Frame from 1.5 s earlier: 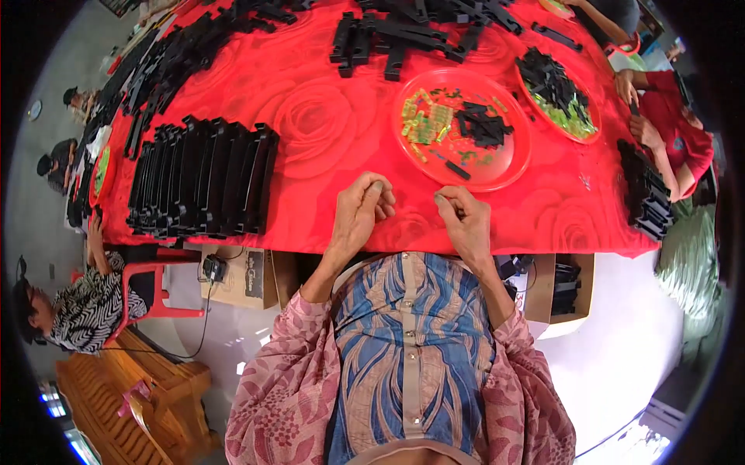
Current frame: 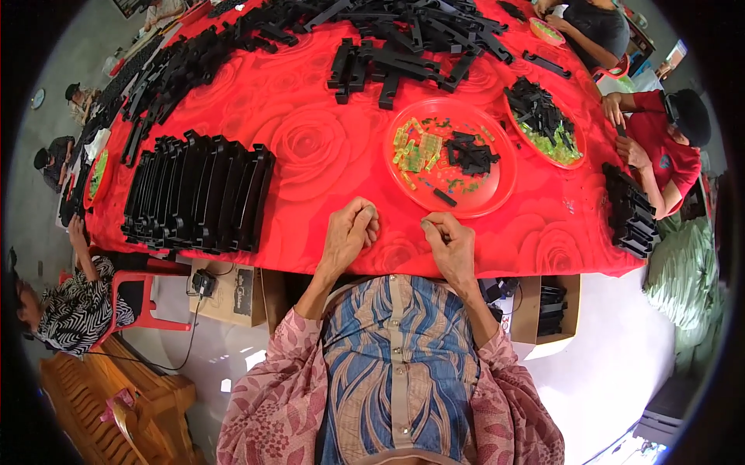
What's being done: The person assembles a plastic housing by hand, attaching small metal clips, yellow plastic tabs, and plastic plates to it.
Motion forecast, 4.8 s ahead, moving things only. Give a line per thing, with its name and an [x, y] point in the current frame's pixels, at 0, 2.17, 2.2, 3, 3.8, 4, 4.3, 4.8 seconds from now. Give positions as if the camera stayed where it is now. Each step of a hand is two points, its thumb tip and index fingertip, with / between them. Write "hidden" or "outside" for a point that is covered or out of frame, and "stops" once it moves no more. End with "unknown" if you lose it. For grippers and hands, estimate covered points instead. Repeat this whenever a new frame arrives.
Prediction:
long black plastic housing: [341, 63] [339, 69] [340, 69] [343, 195] [357, 218] stops
left hand: [368, 208]/[374, 219] [331, 95]/[328, 86] [331, 96]/[328, 88] [347, 248]/[342, 237] [398, 275]/[403, 255] [375, 256]/[375, 236] [347, 243]/[345, 211] [332, 245]/[325, 221]
right hand: [425, 224]/[426, 222] [427, 224]/[426, 223] [427, 224]/[426, 223] [428, 223]/[427, 221] [428, 224]/[428, 221] [429, 224]/[430, 221] [440, 206]/[439, 201] [417, 174]/[411, 161]

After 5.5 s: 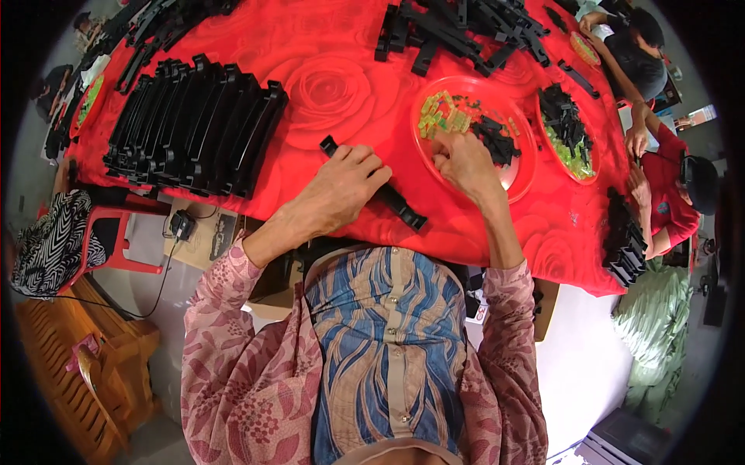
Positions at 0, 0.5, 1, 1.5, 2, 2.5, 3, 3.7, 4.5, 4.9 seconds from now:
long black plastic housing: [375, 184] [359, 205] [382, 180] [393, 196] [395, 203] [396, 203] [400, 207] [407, 208] [415, 210] [414, 207]
small yellow-green plastic tab: hidden hidden [457, 156] [434, 205] [400, 215] [396, 224] [401, 217] [407, 209] hidden hidden
left hand: [364, 195]/[389, 170] [355, 214]/[363, 191] [411, 202]/[384, 172] [381, 183]/[397, 182] [382, 199]/[395, 188] [399, 235]/[396, 209] [403, 238]/[397, 207] [403, 232]/[400, 206] [402, 232]/[403, 209] [407, 231]/[404, 210]
right hand: [442, 158]/[440, 151] [450, 159]/[451, 154] [454, 154]/[458, 152] [450, 195]/[453, 186] [412, 210]/[416, 204] [407, 222]/[413, 214] [413, 230]/[411, 207] [422, 243]/[425, 212] [415, 220]/[446, 178] [415, 220]/[440, 180]

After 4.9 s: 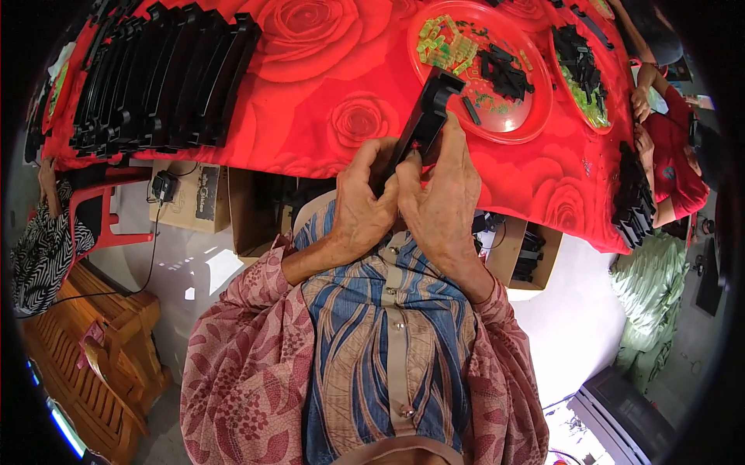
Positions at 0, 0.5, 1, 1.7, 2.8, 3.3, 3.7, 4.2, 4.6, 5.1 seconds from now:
long black plastic housing: [413, 142] [413, 141] [406, 142] [398, 120] [402, 210] [400, 200] [402, 207] [404, 208] [411, 195] [408, 189]
small yellow-green plastic tab: hidden hidden hidden [401, 125] hidden [402, 200] [406, 208] [408, 201] [410, 196] [411, 189]
left hand: [405, 170]/[401, 146] [400, 172]/[392, 145] [391, 174]/[386, 143] [393, 132]/[394, 128] [405, 204]/[409, 184] [388, 200]/[405, 181] [396, 209]/[410, 187] [405, 212]/[406, 180] [408, 204]/[412, 184] [403, 177]/[423, 183]
right hand: [416, 157]/[445, 110] [414, 159]/[440, 116] [406, 152]/[421, 128] [445, 145]/[463, 116] [443, 177]/[450, 181] [444, 166]/[448, 166] [446, 170]/[449, 173] [438, 168]/[445, 168] [454, 142]/[458, 148] [463, 110]/[460, 108]

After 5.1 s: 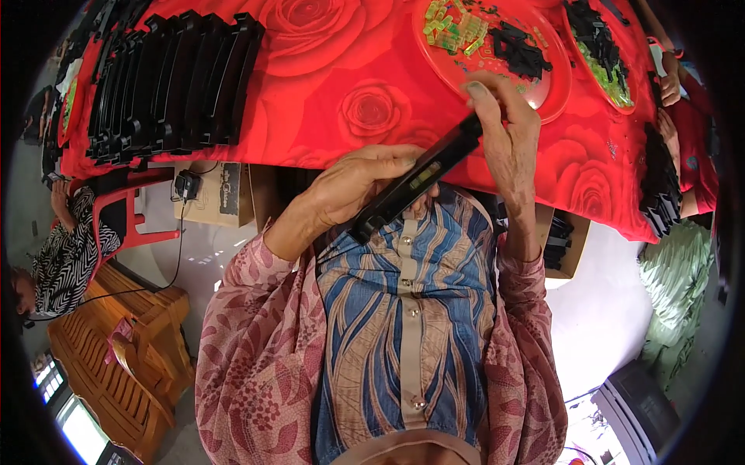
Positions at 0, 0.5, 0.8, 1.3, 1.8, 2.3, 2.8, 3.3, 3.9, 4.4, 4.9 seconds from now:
long black plastic housing: [421, 176] [405, 176] [399, 198] [400, 203] [395, 194] [371, 140] [389, 124] [394, 126] [395, 130] stops
small yellow-green plastic tab: [425, 176] [407, 176] [400, 198] [399, 196] [398, 194] [373, 141] [390, 123] [396, 128] [396, 132] stops
small flat black plastic plate: [484, 91] [484, 91] [484, 91] [484, 91] [484, 91] [492, 95] [500, 98] [508, 102] [512, 102] [511, 101] [516, 107]
left hand: [415, 163]/[438, 169] [395, 154]/[419, 161] [400, 174]/[415, 195] [403, 180]/[423, 188] [396, 171]/[412, 194] [352, 127]/[386, 123] [369, 115]/[399, 109] [377, 121]/[401, 116] [375, 122]/[405, 119] [375, 124]/[401, 120] [375, 127]/[399, 123]
right hand: [472, 89]/[471, 88] [441, 187]/[432, 155] [421, 214]/[409, 186] [420, 225]/[406, 199] [478, 169]/[478, 158] [483, 84]/[482, 75] [484, 83]/[484, 76] [509, 87]/[509, 86] [521, 94]/[518, 89] [518, 96]/[515, 90] [526, 104]/[529, 100]

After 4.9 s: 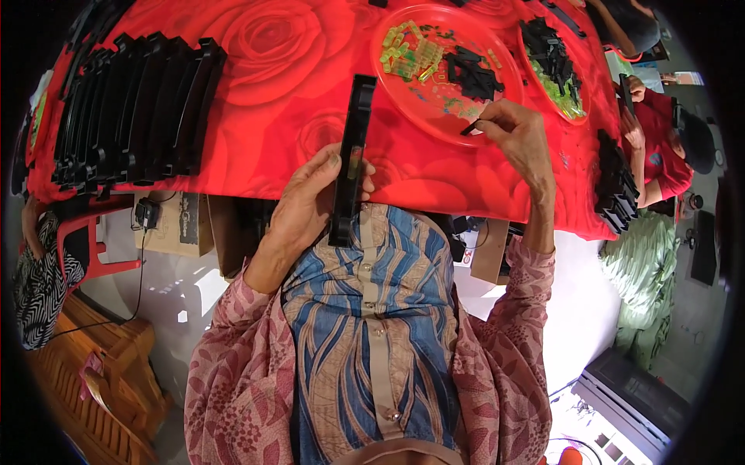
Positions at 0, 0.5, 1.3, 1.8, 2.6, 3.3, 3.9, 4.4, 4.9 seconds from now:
long black plastic housing: [353, 160] [350, 161] [348, 163] [368, 156] [371, 169] [371, 172] stops
small yellow-green plastic tab: [354, 163] [352, 163] [349, 165] [369, 158] [373, 169] hidden hidden hidden hidden
small flat black plastic plate: [470, 128] [471, 130] [472, 132] [447, 129] [365, 174] [366, 180] [365, 186] [370, 184] [372, 184]
left hand: [335, 155]/[358, 150] [336, 159]/[357, 152] [334, 155]/[355, 152] [349, 145]/[372, 145] [356, 154]/[381, 155] [358, 158]/[380, 156] [365, 163]/[382, 170] [368, 185]/[373, 152] [362, 186]/[363, 171]
right hand: [480, 124]/[483, 120] [480, 134]/[482, 129] [478, 130]/[486, 125] [465, 132]/[471, 131] [386, 166]/[390, 166] [389, 161]/[394, 163] [387, 164]/[399, 162] [386, 167]/[401, 164] [386, 169]/[401, 169]

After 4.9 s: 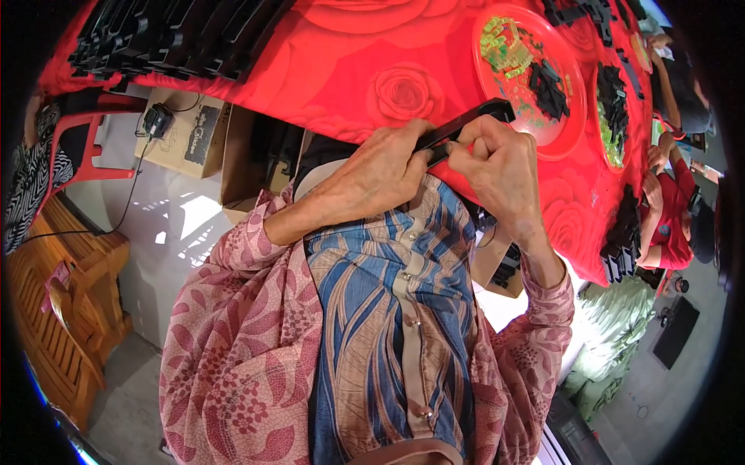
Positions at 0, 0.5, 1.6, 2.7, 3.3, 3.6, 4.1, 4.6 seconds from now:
small flat black plastic plate: [436, 156] [433, 152] [418, 160] [423, 166] hidden hidden hidden [425, 150]
left hand: [424, 154]/[425, 139] [418, 153]/[420, 137] [390, 171]/[425, 138] [397, 176]/[420, 146] [416, 159]/[416, 139] [411, 162]/[416, 144] [406, 158]/[411, 144] [403, 157]/[408, 146]
right hand: [456, 146]/[468, 152] [451, 144]/[461, 149] [448, 153]/[455, 159] [443, 158]/[456, 161] [440, 155]/[452, 155] [438, 159]/[452, 159] [435, 156]/[447, 159] [499, 149]/[502, 144]

